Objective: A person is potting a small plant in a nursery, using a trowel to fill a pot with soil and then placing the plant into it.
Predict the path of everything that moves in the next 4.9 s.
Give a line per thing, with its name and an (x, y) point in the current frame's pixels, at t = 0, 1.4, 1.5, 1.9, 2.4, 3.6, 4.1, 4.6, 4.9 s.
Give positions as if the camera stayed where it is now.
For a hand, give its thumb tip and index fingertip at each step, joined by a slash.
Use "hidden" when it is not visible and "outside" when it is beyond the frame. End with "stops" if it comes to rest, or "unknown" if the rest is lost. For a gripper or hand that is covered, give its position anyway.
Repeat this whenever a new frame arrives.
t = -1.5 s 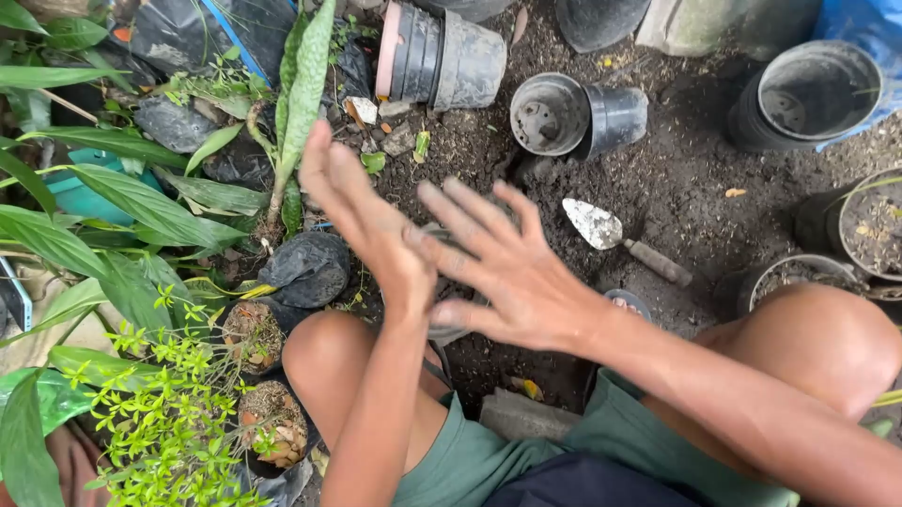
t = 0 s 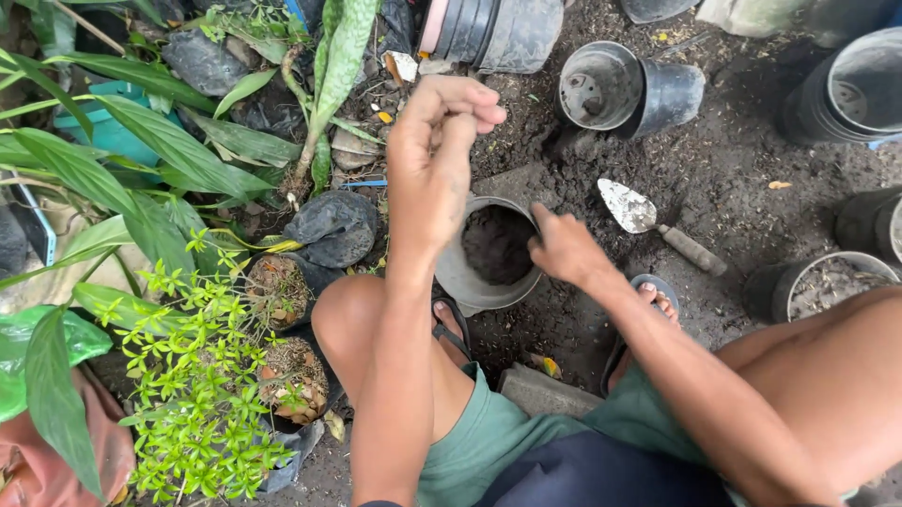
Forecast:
grey plastic pot with drainage holes: (488, 253) (740, 147) (637, 193) (804, 110) (676, 172) (731, 164) (744, 87) (736, 81) (736, 81)
left hand: (472, 118)/(492, 98) (452, 74)/(441, 34) (468, 78)/(459, 37) (482, 90)/(482, 65) (600, 158)/(605, 140) (536, 175)/(520, 133) (541, 178)/(520, 143) (540, 188)/(522, 153) (571, 183)/(557, 148)
right hand: (545, 245)/(533, 212) (689, 218)/outside (603, 226)/(677, 139) (760, 166)/outside (830, 81)/(822, 62) (752, 200)/(727, 212) (725, 147)/(723, 144) (713, 151)/(701, 149) (687, 163)/(670, 153)

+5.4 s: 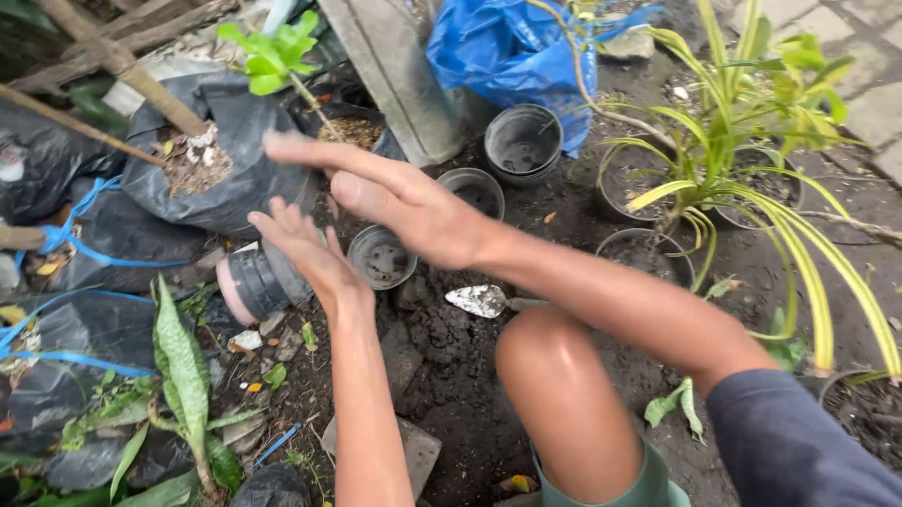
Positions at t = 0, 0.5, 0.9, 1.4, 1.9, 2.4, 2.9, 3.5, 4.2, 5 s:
potted plant with long striped leaves: (644, 258) (644, 258) (628, 276) (583, 270) (424, 275) (387, 458) (372, 477) outside outside outside
garden trowel: (499, 301) (499, 301) (499, 301) (499, 301) (499, 301) (499, 301) (499, 301) (499, 301) (491, 307) (502, 325)
left hand: (256, 225)/(277, 194) (385, 259)/(398, 238) (431, 361)/(434, 351) (432, 379)/(428, 357) (326, 400)/(307, 371) (367, 431)/(347, 427) (335, 465)/(327, 451) (313, 481)/(317, 466) outside/(291, 493) outside/(298, 489)
right hand: (338, 186)/(282, 152) (635, 303)/(643, 299) (673, 290)/(664, 295) (622, 283)/(620, 272) (427, 215)/(453, 230) (410, 415)/(414, 417) (408, 450)/(411, 403) (385, 463)/(374, 445) (509, 312)/(529, 292) (518, 322)/(530, 314)

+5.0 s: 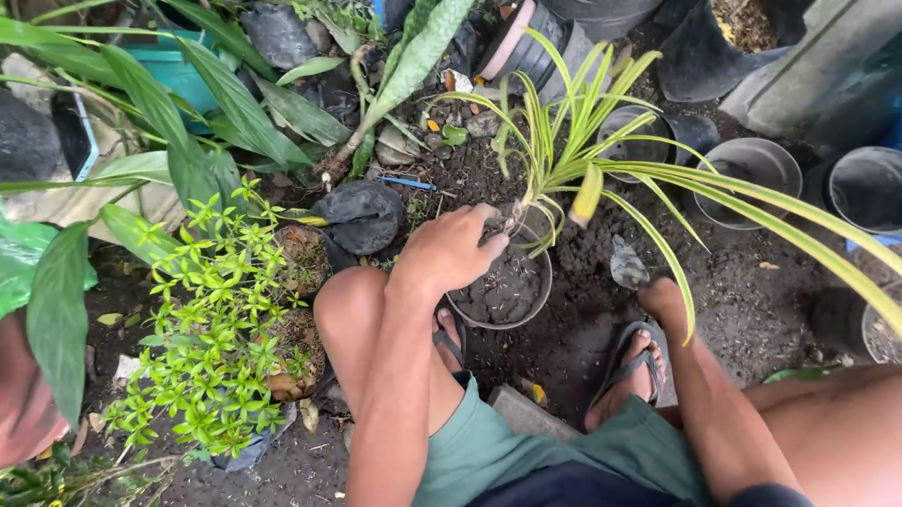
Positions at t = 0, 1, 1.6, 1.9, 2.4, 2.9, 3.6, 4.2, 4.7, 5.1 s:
garden trowel: (641, 282) (603, 322) (585, 357) (586, 359) (591, 355) (582, 345) (573, 354) (571, 343) (597, 354) (571, 345)
left hand: (497, 237)/(486, 217) (459, 182)/(446, 192) (477, 204)/(475, 226) (477, 203)/(473, 231) (475, 203)/(475, 232) (478, 200)/(481, 231) (478, 205)/(475, 234) (476, 203)/(472, 229) (477, 203)/(478, 240) (480, 202)/(483, 229)
right hand: (645, 292)/(655, 297) (635, 337)/(631, 343) (598, 385)/(591, 363) (600, 389)/(583, 384) (616, 387)/(604, 369) (600, 368)/(579, 365) (585, 371)/(561, 367) (581, 381)/(554, 356) (624, 386)/(604, 378) (596, 377)/(573, 366)

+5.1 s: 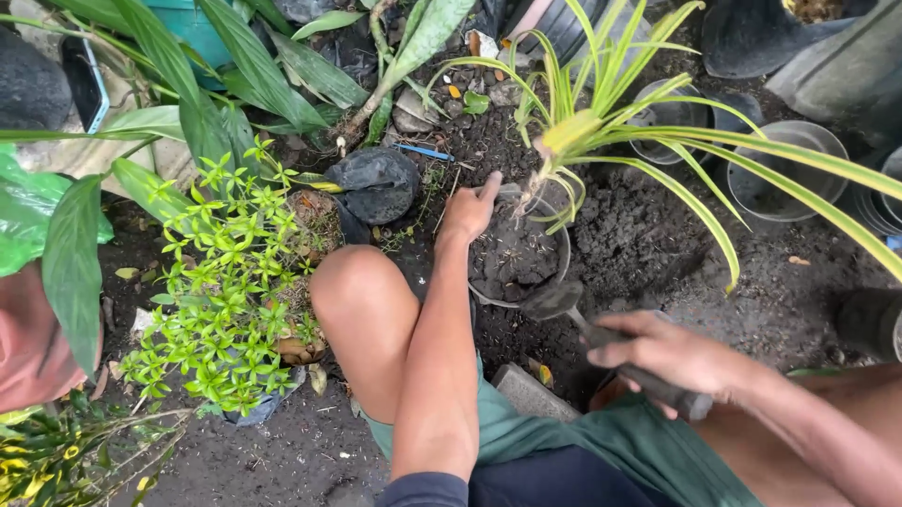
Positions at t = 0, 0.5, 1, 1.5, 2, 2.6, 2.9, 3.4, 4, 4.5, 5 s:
garden trowel: (581, 323) (563, 347) (548, 356) (549, 355) (584, 314) (602, 296) (662, 310) (628, 214) (603, 240) stops
left hand: (497, 176)/(498, 206) (499, 177)/(495, 195) (498, 178)/(499, 201) (496, 177)/(490, 201) (508, 173)/(492, 201) (487, 168)/(491, 186) (489, 175)/(494, 192) (491, 189)/(485, 192) (486, 193)/(486, 195) (503, 194)/(502, 198) (501, 194)/(501, 195)
right hand: (603, 356)/(581, 346) (568, 401)/(556, 361) (555, 410)/(556, 363) (567, 403)/(562, 357) (599, 350)/(575, 329) (611, 303)/(602, 322) (681, 328)/(667, 350) (624, 247)/(643, 224) (513, 233)/(509, 229) (527, 224)/(527, 212) (531, 300)/(511, 252)

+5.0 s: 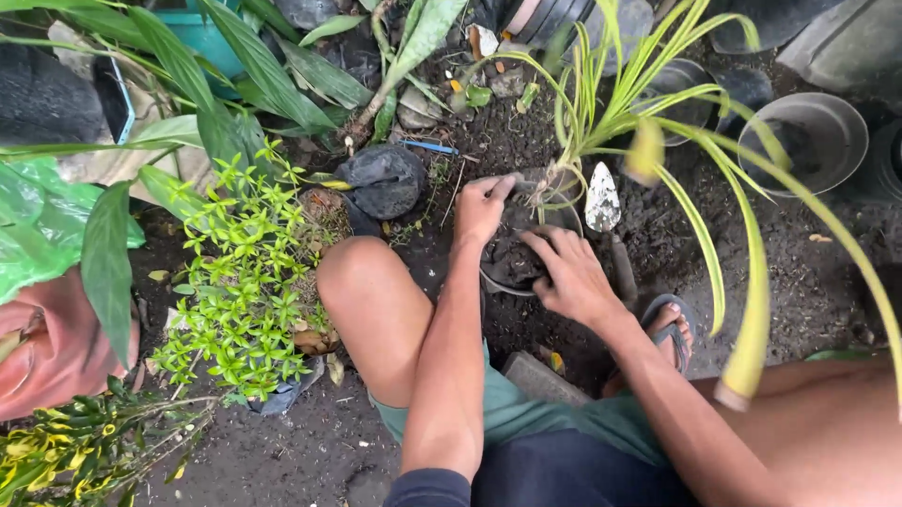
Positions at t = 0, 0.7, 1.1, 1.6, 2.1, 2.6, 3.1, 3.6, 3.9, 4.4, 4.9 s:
left hand: (513, 178)/(514, 180) (512, 181)/(515, 180) (509, 176)/(512, 177) (492, 171)/(504, 178) (484, 169)/(502, 178) (489, 164)/(508, 176) (490, 165)/(507, 179) (492, 167)/(508, 179) (492, 167)/(508, 179) (526, 222)/(514, 193) (505, 232)/(501, 199)
right hand: (547, 283)/(525, 235) (541, 244)/(534, 218) (654, 191)/(681, 179) (527, 259)/(500, 224) (520, 258)/(501, 228) (571, 259)/(585, 227) (517, 266)/(533, 204) (537, 229)/(540, 212) (544, 216)/(553, 202) (634, 225)/(665, 188) (530, 234)/(540, 199)

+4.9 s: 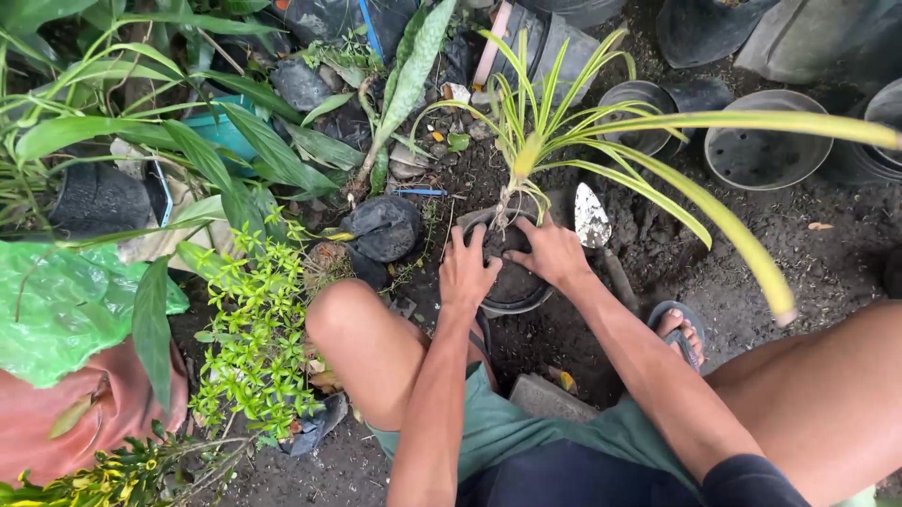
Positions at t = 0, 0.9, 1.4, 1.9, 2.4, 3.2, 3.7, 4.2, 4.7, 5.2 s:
left hand: (487, 261)/(480, 230) (492, 260)/(483, 237) (504, 278)/(482, 229) (492, 264)/(475, 236) (493, 263)/(480, 228) (502, 258)/(490, 248) (519, 258)/(506, 252) (503, 251)/(511, 236) (504, 270)/(482, 242) (503, 261)/(480, 243)
right hand: (514, 260)/(519, 226) (515, 259)/(521, 229) (525, 253)/(521, 229) (533, 245)/(543, 231) (612, 226)/(606, 233) (513, 256)/(510, 248) (641, 201)/(629, 224) (658, 205)/(655, 213) (515, 260)/(518, 236) (512, 253)/(522, 234)

